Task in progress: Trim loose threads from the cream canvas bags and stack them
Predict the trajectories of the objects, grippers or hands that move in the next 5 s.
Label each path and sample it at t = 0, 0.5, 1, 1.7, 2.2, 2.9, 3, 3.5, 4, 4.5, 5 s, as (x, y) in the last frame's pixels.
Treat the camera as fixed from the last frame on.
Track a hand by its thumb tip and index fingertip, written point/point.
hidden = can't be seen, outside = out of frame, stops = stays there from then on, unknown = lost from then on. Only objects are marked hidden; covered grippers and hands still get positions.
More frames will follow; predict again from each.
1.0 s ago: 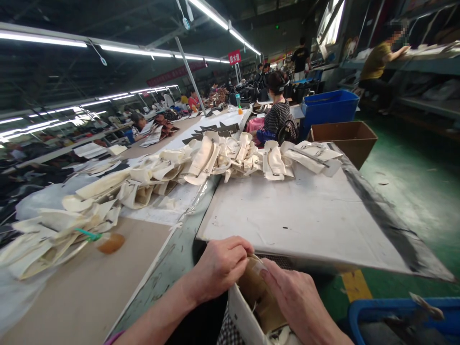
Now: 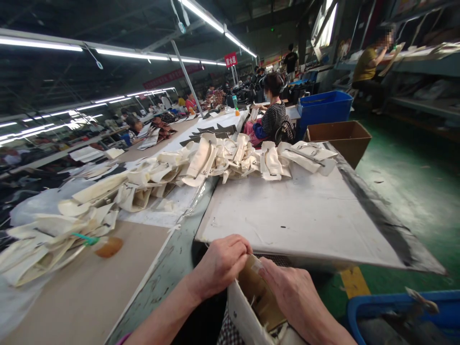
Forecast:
cream canvas bag: (256, 307) (256, 316) (253, 319) (249, 320) (249, 321) (254, 324) (254, 324) (254, 323) (255, 324) (256, 314) (257, 304)
left hand: (244, 255)/(250, 262) (243, 259)/(242, 269) (235, 281)/(234, 262) (234, 277)/(233, 271) (235, 282)/(235, 268) (236, 285)/(234, 269) (236, 284)/(233, 269) (234, 278)/(236, 277) (232, 276)/(236, 281) (234, 274)/(244, 269) (236, 275)/(240, 273)
right hand: (265, 271)/(264, 280) (251, 265)/(251, 269) (247, 263)/(244, 276) (246, 266)/(243, 266) (237, 265)/(234, 272) (240, 268)/(239, 282) (240, 270)/(240, 284) (243, 265)/(234, 272) (243, 268)/(243, 270) (249, 272)/(241, 279) (250, 268)/(244, 276)

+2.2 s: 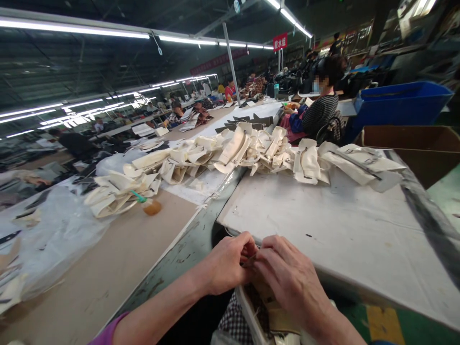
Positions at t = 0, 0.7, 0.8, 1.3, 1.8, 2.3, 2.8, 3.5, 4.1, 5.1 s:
cream canvas bag: (266, 314) (271, 319) (271, 319) (270, 318) (270, 318) (272, 310) (275, 301) (272, 303) (271, 307) (276, 320)
left hand: (255, 272)/(257, 260) (256, 275)/(256, 261) (256, 274)/(255, 260) (254, 268)/(256, 268) (252, 265)/(255, 271) (255, 264)/(265, 263) (257, 266)/(260, 266) (259, 261)/(255, 263) (256, 260)/(263, 261) (255, 271)/(261, 274)
right hand: (261, 258)/(256, 263) (263, 262)/(260, 275) (263, 264)/(262, 277) (266, 260)/(257, 264) (265, 262)/(265, 264) (270, 268)/(260, 271) (272, 264)/(263, 269) (275, 263)/(268, 268) (275, 264)/(271, 270) (275, 264)/(268, 267)

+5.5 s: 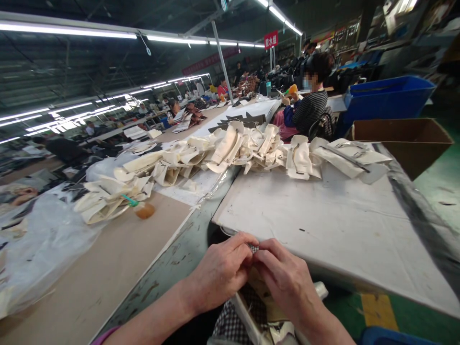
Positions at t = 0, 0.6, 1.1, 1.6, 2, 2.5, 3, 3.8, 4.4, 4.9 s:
left hand: (243, 265)/(250, 270) (248, 261)/(253, 267) (245, 259)/(250, 265) (244, 256)/(251, 260) (247, 258)/(252, 266) (248, 259)/(252, 267) (253, 261)/(258, 266) (243, 263)/(249, 260) (245, 260)/(247, 262) (250, 261)/(252, 263)
right hand: (262, 259)/(253, 265) (264, 259)/(255, 263) (263, 260)/(253, 255) (261, 260)/(251, 256) (263, 261)/(253, 258) (261, 262)/(252, 259) (266, 259)/(258, 262) (261, 257)/(254, 260) (262, 261)/(256, 266) (267, 260)/(261, 269)

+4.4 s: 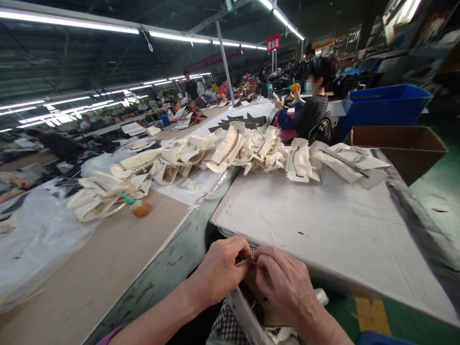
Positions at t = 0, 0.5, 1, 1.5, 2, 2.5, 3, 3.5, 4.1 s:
cream canvas bag: (262, 312) (264, 316) (261, 318) (259, 316) (260, 309) (256, 304) (258, 308) (255, 312) (255, 313)
left hand: (245, 264)/(247, 265) (250, 264)/(253, 266) (248, 265)/(258, 265) (242, 263)/(250, 264) (244, 260)/(250, 266) (241, 254)/(248, 255) (244, 254)/(249, 258) (242, 257)/(246, 258) (242, 256)/(243, 258)

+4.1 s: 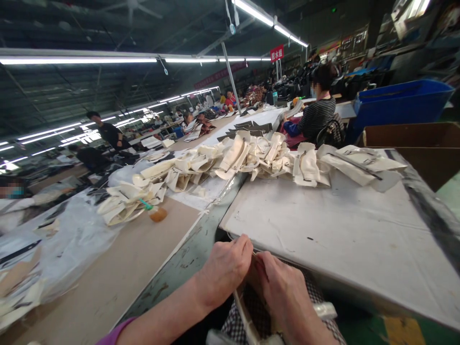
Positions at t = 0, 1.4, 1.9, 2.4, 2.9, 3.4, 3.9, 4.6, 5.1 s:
cream canvas bag: (259, 309) (254, 307) (256, 303) (257, 300) (263, 314) (263, 318) (264, 311) (265, 305) (264, 306)
left hand: (246, 255)/(247, 257) (251, 262)/(252, 261) (259, 281)/(257, 276) (255, 272)/(254, 271) (249, 269)/(247, 270) (245, 267)/(249, 268) (250, 262)/(251, 268) (250, 260)/(252, 265) (253, 284)/(252, 258)

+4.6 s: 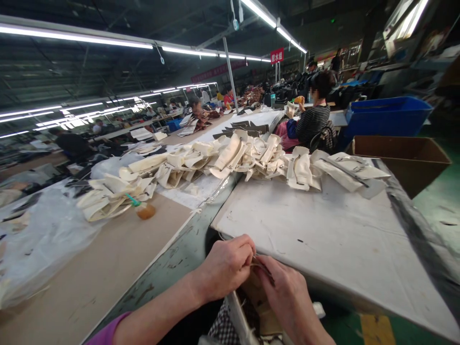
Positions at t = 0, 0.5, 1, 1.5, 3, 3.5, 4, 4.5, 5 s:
cream canvas bag: (259, 310) (258, 312) (260, 308) (271, 288) (272, 277) (271, 275) (271, 276) (269, 279) (268, 290)
left hand: (245, 263)/(247, 269) (247, 289)/(247, 262) (236, 281)/(250, 270) (249, 266)/(256, 249) (251, 242)/(253, 242) (252, 240)/(254, 240) (255, 237)/(256, 240) (259, 245)/(255, 230) (250, 252)/(251, 251)
right hand: (262, 268)/(253, 262) (260, 274)/(252, 266) (270, 277)/(265, 284) (278, 267)/(269, 265) (267, 243)/(259, 240) (267, 240)/(265, 242) (268, 238)/(265, 241) (267, 243)/(267, 241) (263, 247)/(264, 243)

